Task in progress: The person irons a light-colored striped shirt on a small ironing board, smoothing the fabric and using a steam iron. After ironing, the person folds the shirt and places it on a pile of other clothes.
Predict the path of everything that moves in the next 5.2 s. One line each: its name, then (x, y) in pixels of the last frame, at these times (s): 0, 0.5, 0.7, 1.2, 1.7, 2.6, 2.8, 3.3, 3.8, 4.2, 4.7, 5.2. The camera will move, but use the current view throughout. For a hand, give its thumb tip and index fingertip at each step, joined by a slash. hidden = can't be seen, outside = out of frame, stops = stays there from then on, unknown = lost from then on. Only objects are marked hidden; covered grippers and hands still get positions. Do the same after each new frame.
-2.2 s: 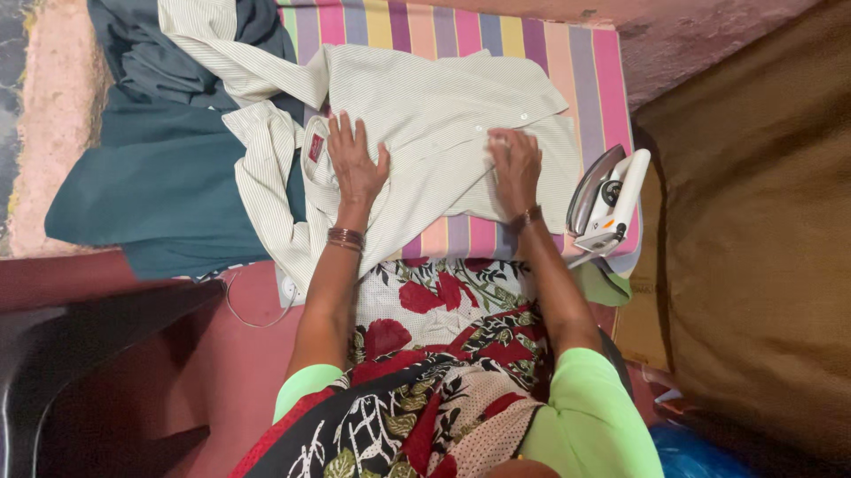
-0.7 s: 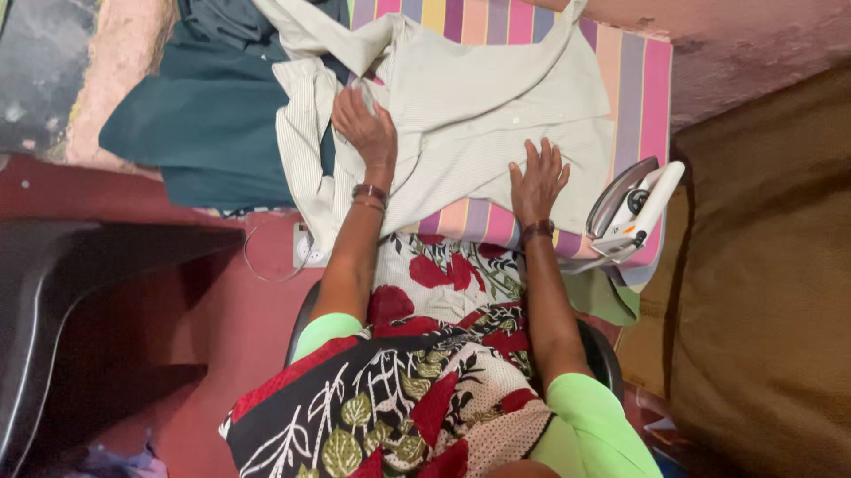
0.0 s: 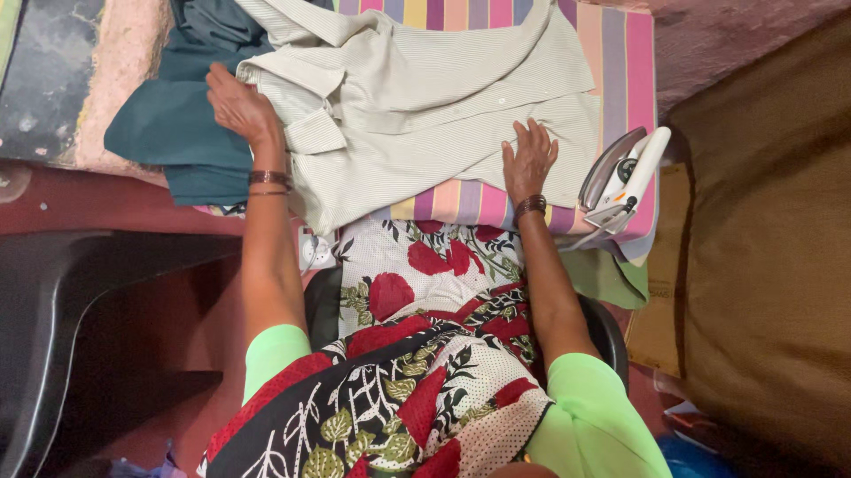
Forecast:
light striped shirt: (425, 104) (426, 100) (432, 105) (433, 102) (435, 117) (442, 116) (440, 124) (440, 131) (444, 129) (437, 130) (434, 126) (441, 127)
left hand: (247, 81)/(228, 69) (406, 193)/(398, 173) (384, 183)/(380, 169) (368, 144)/(367, 144) (428, 196)/(424, 176) (379, 179)/(381, 176) (386, 191)/(382, 189) (400, 190)/(386, 191) (404, 166)/(390, 145) (392, 154)/(384, 142) (390, 149)/(388, 115) (394, 146)/(375, 108)
right hand: (505, 146)/(517, 124) (512, 141)/(520, 135) (503, 147)/(511, 149) (458, 179)/(453, 173) (500, 205)/(495, 197) (568, 208)/(566, 204) (582, 228)/(575, 220) (576, 248)/(563, 248) (579, 244)/(580, 239) (427, 134)/(432, 101) (473, 76)/(483, 46) (549, 59)/(582, 32)

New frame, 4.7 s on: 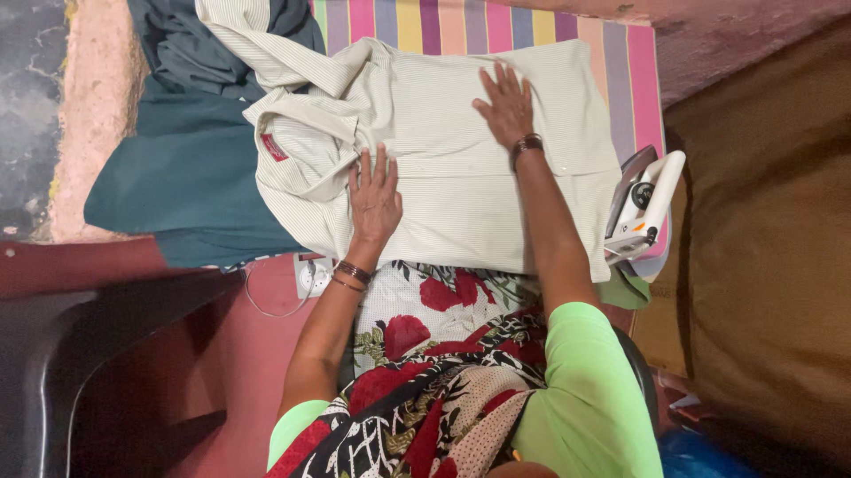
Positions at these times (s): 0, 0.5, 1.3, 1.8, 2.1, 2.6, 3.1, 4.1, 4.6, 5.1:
light striped shirt: (436, 159) (443, 159) (443, 159) (442, 152) (443, 153) (441, 156) (437, 188) (434, 152) (441, 145) (431, 152)
white electric iron: (645, 202) (645, 202) (645, 202) (648, 199) (648, 199) (614, 135) (426, 128) (624, 118) (665, 196) (653, 219)
left hand: (391, 188)/(388, 154) (395, 185)/(374, 147) (395, 180)/(376, 147) (394, 171)/(375, 143) (396, 172)/(376, 144) (398, 174)/(379, 146) (397, 174)/(378, 147) (399, 173)/(381, 146) (399, 170)/(381, 144) (385, 175)/(373, 149)
right hand: (474, 103)/(483, 71) (553, 82)/(587, 54) (545, 156)/(567, 127) (624, 213)/(670, 186) (619, 225)/(659, 193) (591, 178)/(630, 130) (444, 164)/(436, 112) (613, 143)/(642, 103) (644, 221)/(681, 186) (632, 237)/(668, 208)

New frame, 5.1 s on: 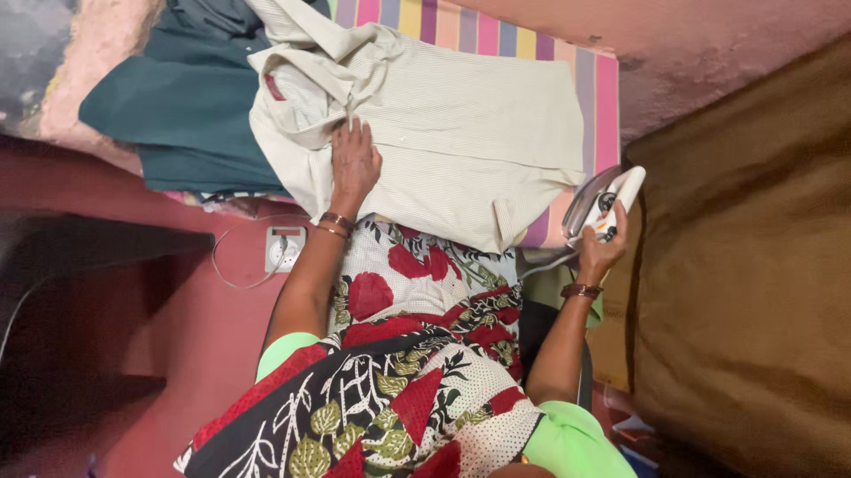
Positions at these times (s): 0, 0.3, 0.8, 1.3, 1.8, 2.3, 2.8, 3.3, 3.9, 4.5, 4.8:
light striped shirt: (418, 133) (406, 130) (416, 134) (412, 136) (418, 138) (407, 135) (402, 136) (394, 140) (400, 141) (407, 142) (409, 140)
white electric iron: (605, 206) (598, 201) (601, 204) (598, 197) (598, 204) (588, 196) stops
left hand: (373, 149)/(365, 123) (328, 138)/(314, 112) (272, 127)/(249, 115) (277, 140)/(246, 121) (245, 128)/(245, 143) (186, 121)/(189, 137) (182, 117)/(185, 134) (208, 132)/(197, 151) (348, 198)/(330, 204) (385, 218)/(390, 171) (394, 219)/(408, 191)
right hand: (587, 226)/(617, 200) (584, 220)/(613, 193) (587, 223)/(615, 198) (579, 220)/(619, 198) (591, 212)/(647, 207) (469, 211)/(484, 190) (447, 218)/(463, 190) (377, 242)/(379, 226) (362, 250)/(350, 214) (420, 231)/(413, 216) (429, 227)/(422, 218)

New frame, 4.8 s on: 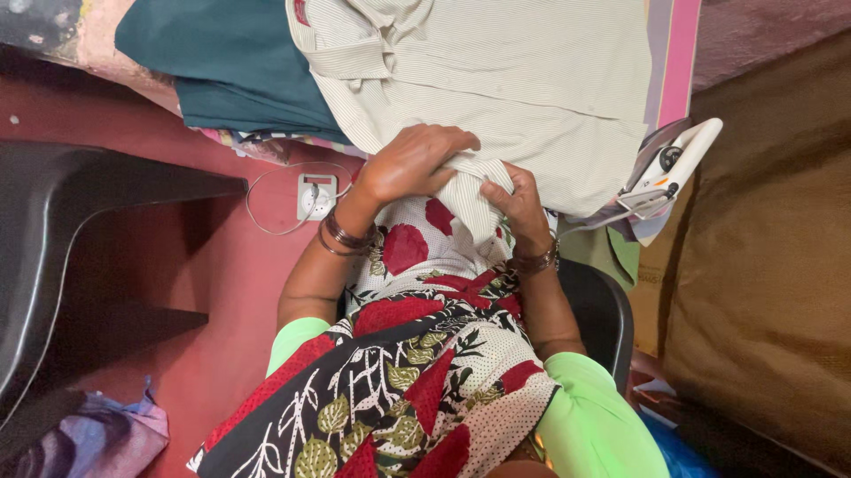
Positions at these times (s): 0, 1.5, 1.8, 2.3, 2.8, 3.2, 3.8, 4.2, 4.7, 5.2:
left hand: (451, 174)/(470, 145) (460, 121)/(448, 118) (449, 127)/(445, 118) (422, 83)/(420, 78) (407, 135)/(400, 120) (357, 121)/(355, 115) (416, 185)/(420, 153) (412, 167)/(399, 149) (343, 125)/(308, 123) (325, 111)/(309, 108)
right hand: (486, 185)/(476, 175) (561, 156)/(558, 133) (638, 157)/(635, 150) (639, 150)/(645, 134) (713, 153)/(706, 142) (602, 306)/(593, 274) (565, 203)/(589, 197) (570, 210)/(574, 208) (610, 185)/(611, 181) (633, 172)/(656, 170)

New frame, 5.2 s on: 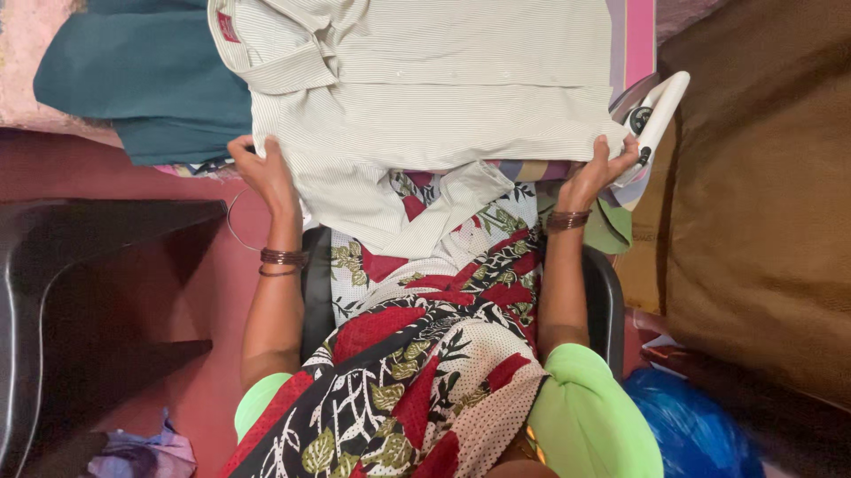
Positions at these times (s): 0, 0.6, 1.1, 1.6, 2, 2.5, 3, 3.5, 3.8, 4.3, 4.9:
light striped shirt: (425, 82) (420, 42) (424, 41) (425, 40) (421, 37) (409, 40) (415, 44) (416, 46) (418, 46) (420, 38) (422, 36)
left hand: (271, 136)/(254, 136) (277, 53)/(261, 32) (302, 58)/(277, 42) (330, 74)/(283, 29) (303, 54)/(292, 47) (277, 54)/(268, 43) (281, 54)/(269, 43) (282, 50)/(270, 45) (275, 51)/(276, 53) (283, 47)/(258, 32) (267, 48)/(256, 52)
right hand: (606, 137)/(631, 130) (590, 65)/(623, 63) (510, 143)/(527, 127) (473, 188)/(493, 171) (527, 154)/(535, 158) (714, 97)/(721, 96) (703, 130)/(687, 129) (670, 109)/(714, 69) (650, 71)/(653, 48) (555, 43)/(578, 12) (507, 62)/(532, 37)

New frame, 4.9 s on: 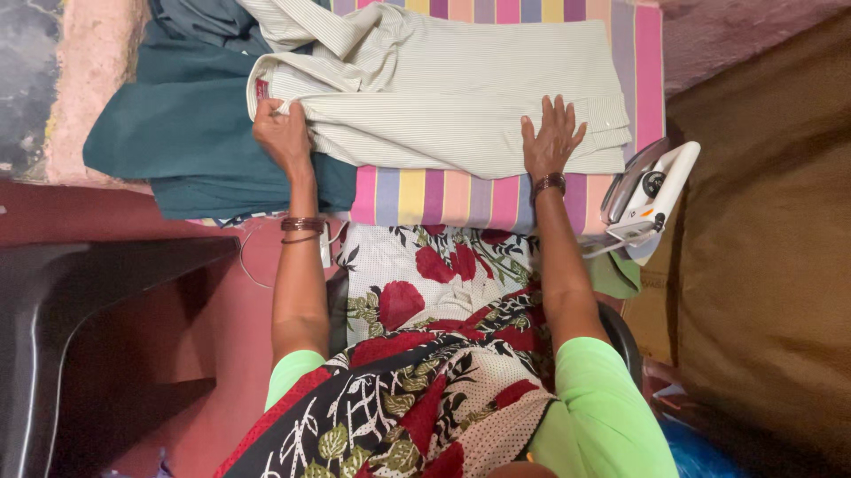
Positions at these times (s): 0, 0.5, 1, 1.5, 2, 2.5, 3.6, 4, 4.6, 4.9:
left hand: (296, 103)/(286, 107) (279, 105)/(254, 87) (384, 145)/(374, 103) (373, 135)/(356, 93) (376, 135)/(360, 98) stops
right hand: (524, 120)/(548, 98) (523, 119)/(545, 99) (524, 119)/(545, 100) (503, 98)/(526, 71) (272, 10)/outside (511, 65)/(521, 57) (496, 134)/(510, 102) (514, 115)/(518, 110) (729, 91)/(733, 80) (718, 98)/(735, 81)

